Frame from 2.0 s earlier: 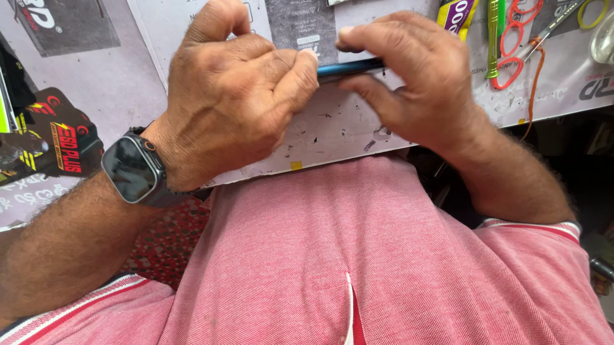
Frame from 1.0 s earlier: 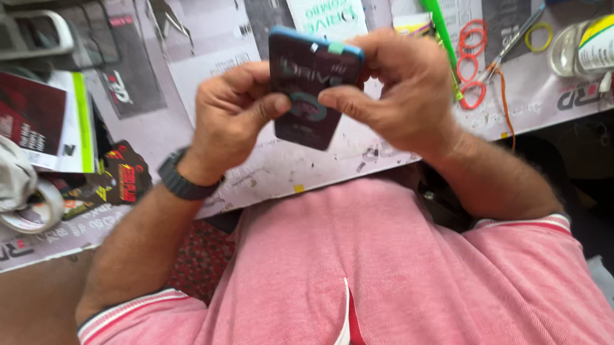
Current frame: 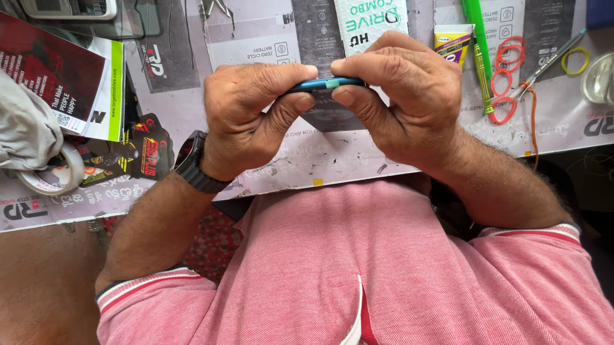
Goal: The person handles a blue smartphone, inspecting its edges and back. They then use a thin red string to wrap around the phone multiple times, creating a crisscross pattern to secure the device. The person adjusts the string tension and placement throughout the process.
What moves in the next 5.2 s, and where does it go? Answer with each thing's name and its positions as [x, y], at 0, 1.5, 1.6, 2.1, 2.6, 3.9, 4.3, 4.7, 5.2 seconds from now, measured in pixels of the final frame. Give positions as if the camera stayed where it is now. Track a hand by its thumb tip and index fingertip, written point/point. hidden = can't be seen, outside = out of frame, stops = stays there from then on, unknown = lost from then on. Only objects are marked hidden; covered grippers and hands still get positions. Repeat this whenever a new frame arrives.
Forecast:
blue smartphone: [324, 94] [337, 90] [339, 86] [304, 68] [330, 51] [260, 97] [272, 96] [281, 70] [326, 60]
red rubber band: [501, 83] [501, 83] [501, 83] [501, 83] [501, 83] [501, 83] [501, 83] [501, 83] [506, 66]
left hand: [309, 98]/[306, 74] [290, 94]/[291, 75] [289, 89]/[285, 68] [259, 37]/[261, 46] [294, 70]/[267, 25] unknown
right hand: [329, 101]/[342, 60] [382, 97]/[386, 81] [386, 94]/[388, 77] [355, 90]/[358, 66] [376, 70]/[381, 49] [298, 118]/[287, 92] [299, 100]/[297, 87] unknown

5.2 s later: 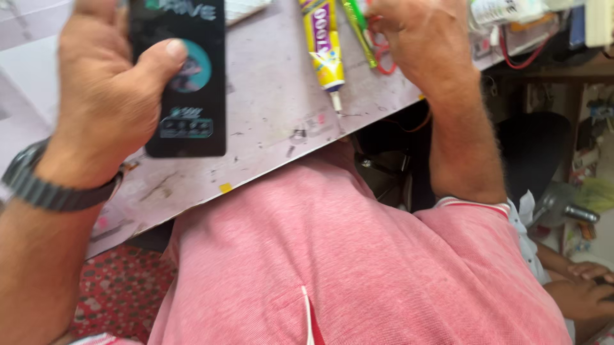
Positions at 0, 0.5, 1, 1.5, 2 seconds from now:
blue smartphone: [182, 67] [179, 64] [165, 50] [164, 22] [161, 58]
red rubber band: [377, 34] [267, 61] [187, 53] [210, 3] [201, 67]
left hand: [182, 48]/outside [214, 60]/[194, 51] [171, 3]/[176, 12] [159, 19]/outside [155, 61]/[127, 19]
right hand: [378, 24]/[374, 18] [297, 41]/[305, 11] [218, 62]/[223, 67] [199, 20]/outside [191, 81]/[205, 57]

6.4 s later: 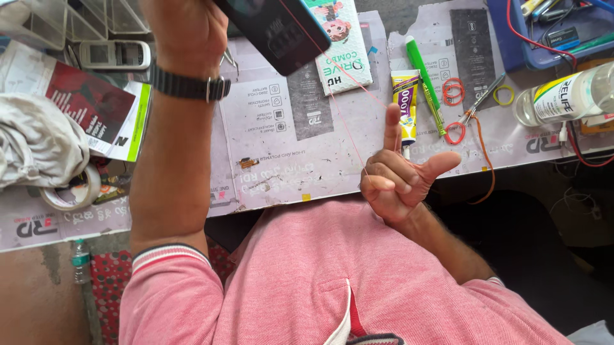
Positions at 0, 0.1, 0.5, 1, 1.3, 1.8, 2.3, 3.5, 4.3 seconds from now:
blue smartphone: hidden hidden [351, 169] [324, 162] [324, 166] [288, 107] [283, 71] [275, 71] [302, 140]
red rubber band: [347, 110] [348, 115] [357, 149] [342, 152] [334, 154] [308, 100] [307, 66] [289, 66] [311, 128]
right hand: [459, 159]/[393, 116] [456, 152]/[381, 106] [405, 120]/[347, 87] [341, 147]/[342, 90] [337, 152]/[333, 95] [336, 155]/[336, 114] [332, 121]/[349, 95] [355, 86]/[374, 71] [348, 58]/[336, 76]

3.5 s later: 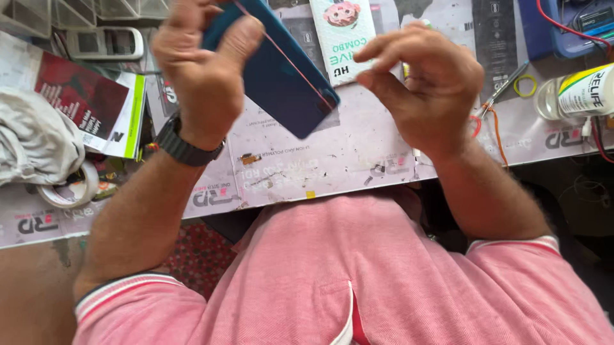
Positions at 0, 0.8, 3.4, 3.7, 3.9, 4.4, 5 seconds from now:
blue smartphone: [273, 65] [304, 138] [284, 219] [283, 211] [273, 209] [269, 212] [270, 216]
red rubber band: [288, 59] [314, 126] [328, 179] [319, 188] [310, 197] [297, 198] [301, 187]
left hand: [253, 32]/[227, 16] [308, 99]/[305, 73] [301, 193]/[308, 165] [301, 177]/[306, 154] [294, 173]/[305, 149] [289, 176]/[301, 153] [291, 197]/[296, 162]
right hand: [360, 79]/[379, 62] [350, 49]/[339, 68] unknown

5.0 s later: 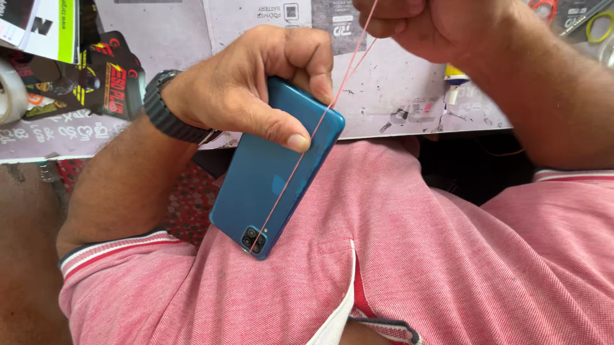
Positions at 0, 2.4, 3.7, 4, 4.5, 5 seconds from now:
blue smartphone: [275, 171] hidden outside outside [373, 32] [349, 15]
red rubber band: [315, 134] outside outside outside [365, 12] [339, 2]
right hand: outside/[424, 4] [353, 81]/[375, 46] [391, 0]/outside outside [422, 8]/outside [527, 34]/[526, 33]

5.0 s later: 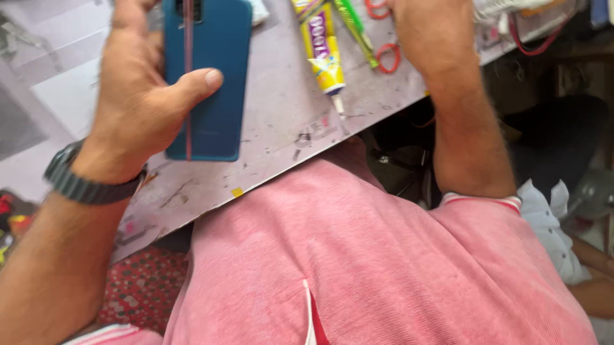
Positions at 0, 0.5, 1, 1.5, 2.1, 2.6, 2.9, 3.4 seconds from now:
blue smartphone: [206, 69] [207, 63] [198, 68] [201, 63] [179, 38] [208, 24] [184, 48] [203, 73]
red rubber band: [189, 62] [189, 66] [183, 109] [197, 129] [178, 49] [202, 21] [175, 57] [184, 77]
red rubber band: [378, 6] [378, 6] [359, 8] [158, 85] [182, 113] [236, 5] [199, 10] [178, 46]
left hand: [219, 76]/outside [215, 63]/[213, 34] [214, 55]/[210, 43] [220, 31]/[211, 34] [150, 22]/[146, 12] [206, 47]/[109, 16] [199, 37]/[184, 7] [206, 60]/outside
right hand: [408, 4]/[406, 3] [405, 5]/[418, 4] [383, 4]/outside [242, 32]/[241, 28] [232, 106]/[224, 50] outside outside [204, 26]/outside

